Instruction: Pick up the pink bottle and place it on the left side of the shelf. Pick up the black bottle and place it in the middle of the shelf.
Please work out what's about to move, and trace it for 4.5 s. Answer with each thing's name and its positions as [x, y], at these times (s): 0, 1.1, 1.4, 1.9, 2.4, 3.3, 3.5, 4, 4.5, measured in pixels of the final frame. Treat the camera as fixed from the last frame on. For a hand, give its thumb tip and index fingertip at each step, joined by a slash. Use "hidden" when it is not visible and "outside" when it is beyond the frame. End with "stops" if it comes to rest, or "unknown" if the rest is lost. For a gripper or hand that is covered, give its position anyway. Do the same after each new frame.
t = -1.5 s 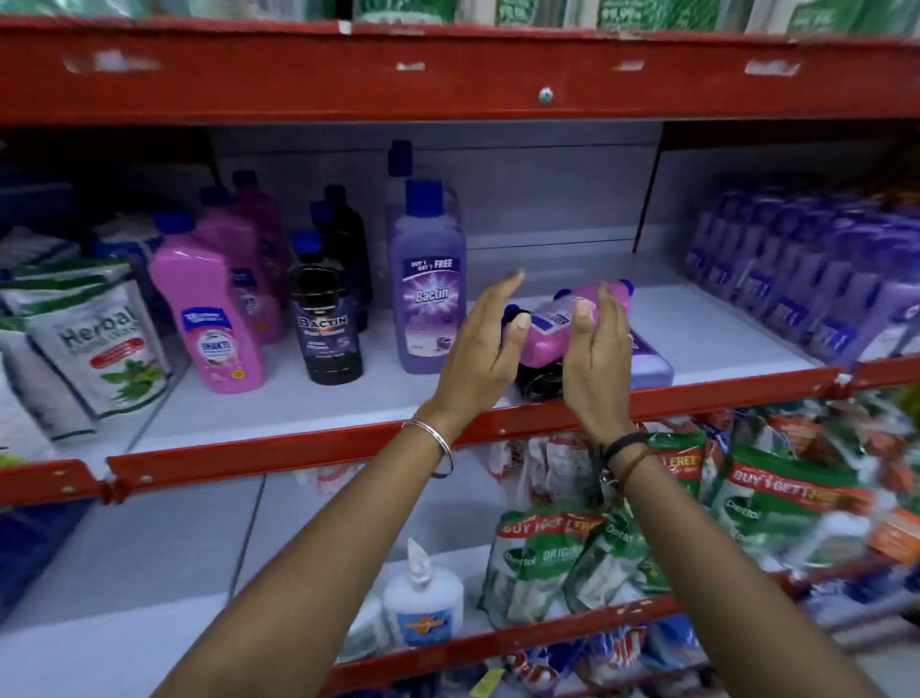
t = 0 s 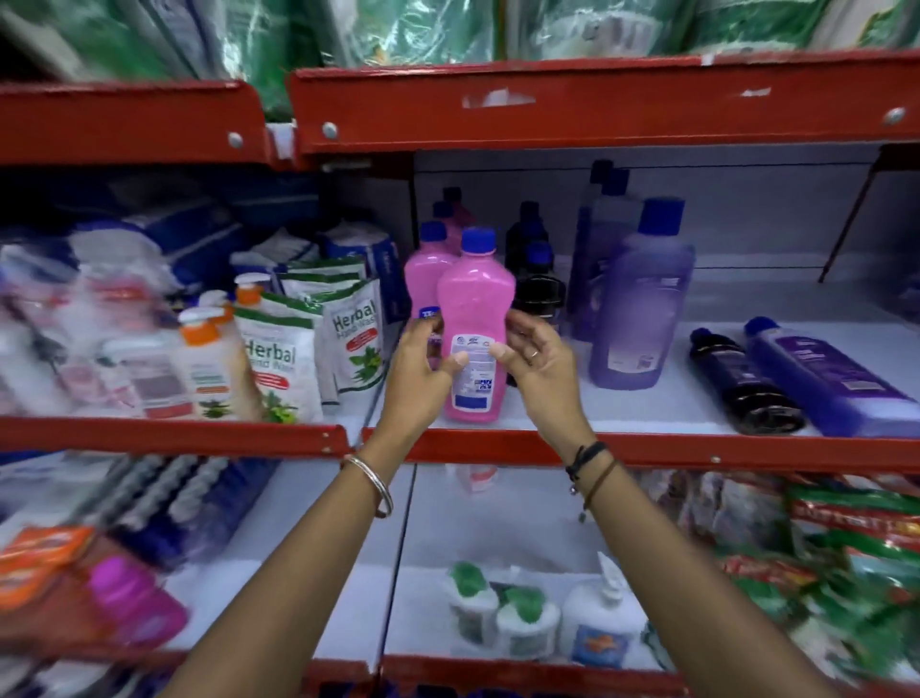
pink Shakti bottle with blue cap: [476, 328] [435, 332] stops
black Bactin bottle with blue cap: [745, 384] [745, 384] [745, 384] [745, 384] [741, 381] [556, 331] [528, 346] [537, 348] [538, 349]
left hand: [467, 355]/[458, 319] [419, 362]/[409, 341] [422, 359]/[412, 332] [623, 377]/[621, 352] [727, 379]/[703, 368] [549, 368]/[536, 329] [517, 380]/[515, 349] [533, 386]/[514, 341] [539, 390]/[518, 355]
right hand: [492, 347]/[502, 313] [441, 367]/[455, 335] [462, 362]/[465, 335] [674, 356]/[671, 345] [756, 376]/[769, 383] [569, 367]/[585, 330] [542, 379]/[551, 341] [554, 364]/[549, 347] [589, 359]/[582, 343]

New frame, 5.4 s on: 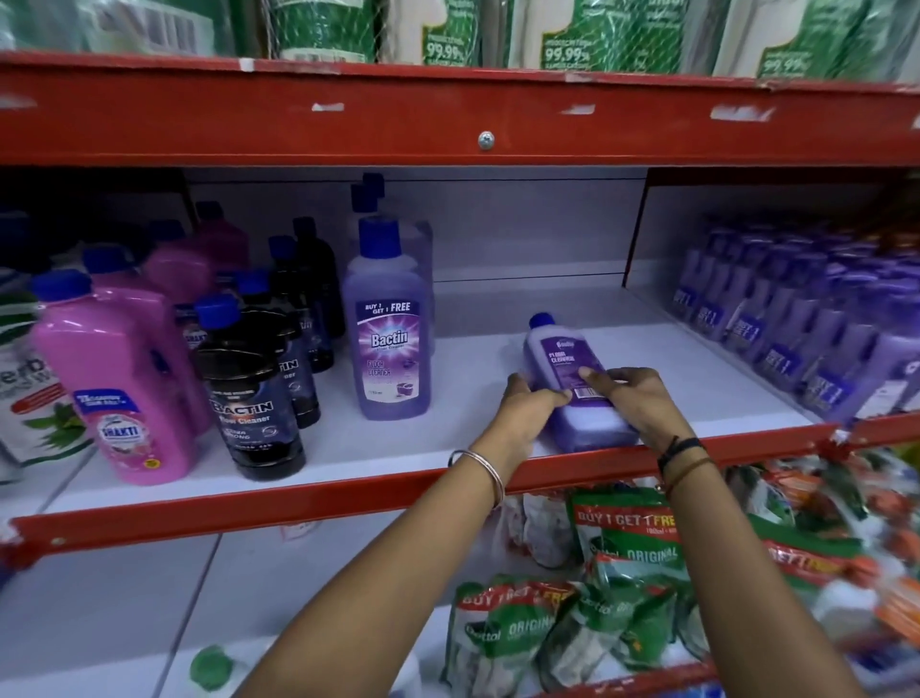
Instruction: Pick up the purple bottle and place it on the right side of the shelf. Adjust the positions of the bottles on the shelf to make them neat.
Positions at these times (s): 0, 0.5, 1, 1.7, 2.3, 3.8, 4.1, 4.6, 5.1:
pink Shakti bottle with blue cap: [111, 383] [111, 383] [111, 383] [111, 383] [111, 383] [111, 383] [111, 383] [62, 410] [43, 413]
purple Bactin bottle with blue cap: [574, 384] [431, 331] [373, 363] [384, 355] [385, 370] stops
left hand: [571, 398]/[545, 379] [431, 380]/[391, 327] [328, 406]/[337, 387] [369, 401]/[342, 368] [293, 406]/[324, 347] outside/[93, 388] outside/[26, 366] outside outside
right hand: [580, 371]/[589, 381] [450, 367]/[465, 328] [404, 385]/[413, 364] [414, 379]/[408, 356] [472, 375]/[434, 375] [248, 456]/[266, 410] [102, 433]/[144, 395] [70, 441]/[76, 436] [58, 454]/[98, 446]

